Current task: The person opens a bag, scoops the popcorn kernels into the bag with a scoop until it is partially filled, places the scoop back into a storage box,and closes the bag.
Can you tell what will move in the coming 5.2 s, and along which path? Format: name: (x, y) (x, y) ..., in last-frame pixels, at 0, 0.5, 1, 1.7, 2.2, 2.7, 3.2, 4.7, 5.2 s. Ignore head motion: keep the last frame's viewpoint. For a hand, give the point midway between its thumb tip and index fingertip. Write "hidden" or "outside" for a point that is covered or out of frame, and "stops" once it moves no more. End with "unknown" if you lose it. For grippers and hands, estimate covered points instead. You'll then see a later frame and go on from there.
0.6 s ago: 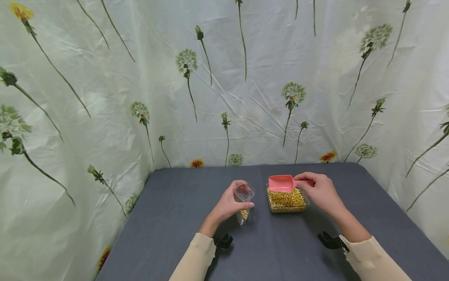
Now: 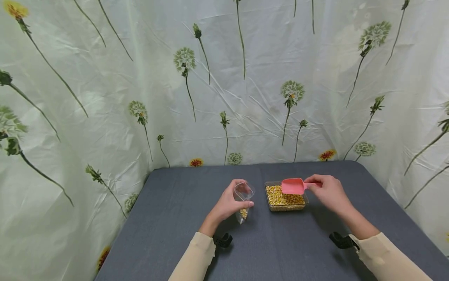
right hand: (304, 184) (312, 184) (308, 186) (300, 191) (297, 192) (300, 192) (305, 194) (307, 193) (307, 190)

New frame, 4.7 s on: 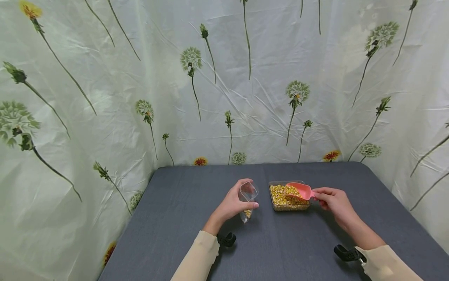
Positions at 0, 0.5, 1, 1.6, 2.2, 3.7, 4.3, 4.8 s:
pink plastic scoop: (300, 192) (299, 189) (296, 187) (288, 185) (276, 186) (262, 194) stops
left hand: (253, 193) (254, 193) (254, 193) (254, 193) (258, 195) stops
right hand: (312, 193) (311, 190) (307, 188) (299, 185) (288, 186) (272, 193) stops

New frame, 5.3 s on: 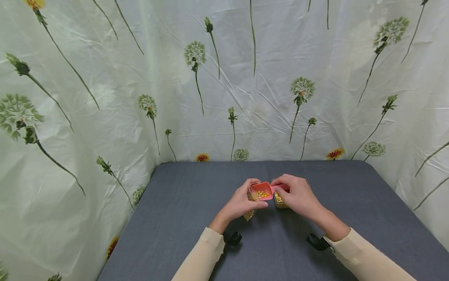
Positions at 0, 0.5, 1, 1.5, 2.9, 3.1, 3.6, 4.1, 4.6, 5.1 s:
pink plastic scoop: (262, 191) (261, 190) (263, 187) (267, 184) (302, 187) (304, 186) (304, 187) (301, 193) (297, 193) (292, 192)
right hand: (271, 189) (269, 190) (271, 188) (277, 185) (310, 186) (312, 186) (313, 192) (310, 191) (306, 191) (299, 191)

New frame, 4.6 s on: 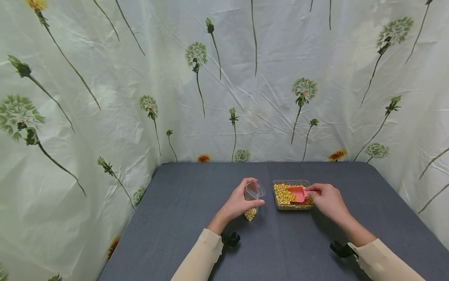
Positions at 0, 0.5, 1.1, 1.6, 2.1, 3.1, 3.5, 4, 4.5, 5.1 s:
pink plastic scoop: (298, 194) (293, 193) (297, 194) (299, 193) (298, 191) (299, 190) (298, 188) (295, 188) (291, 187) (282, 186)
right hand: (307, 192) (301, 193) (307, 192) (310, 194) (310, 193) (312, 192) (311, 191) (309, 190) (305, 189) (295, 187)

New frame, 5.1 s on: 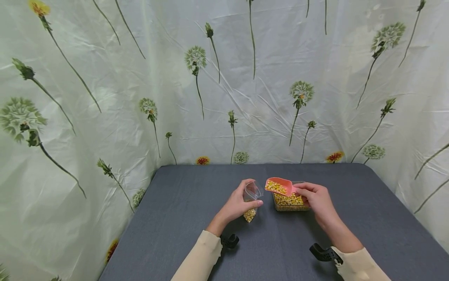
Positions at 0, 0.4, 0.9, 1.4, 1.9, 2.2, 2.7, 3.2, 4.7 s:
pink plastic scoop: (281, 187) (275, 188) (269, 190) (267, 191) (265, 191) (263, 190) (260, 191) stops
right hand: (293, 188) (287, 189) (282, 189) (278, 190) (276, 189) (274, 190) (272, 189) stops

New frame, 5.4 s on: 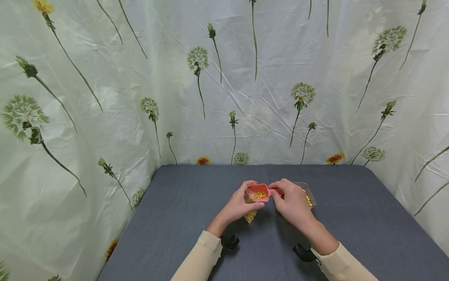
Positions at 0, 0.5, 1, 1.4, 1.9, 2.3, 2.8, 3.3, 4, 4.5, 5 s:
pink plastic scoop: (260, 193) (259, 194) (260, 193) (264, 191) (270, 188) (281, 188) (294, 189) (303, 193) stops
right hand: (268, 191) (267, 193) (269, 192) (273, 190) (281, 188) (293, 187) (305, 187) (310, 190) stops

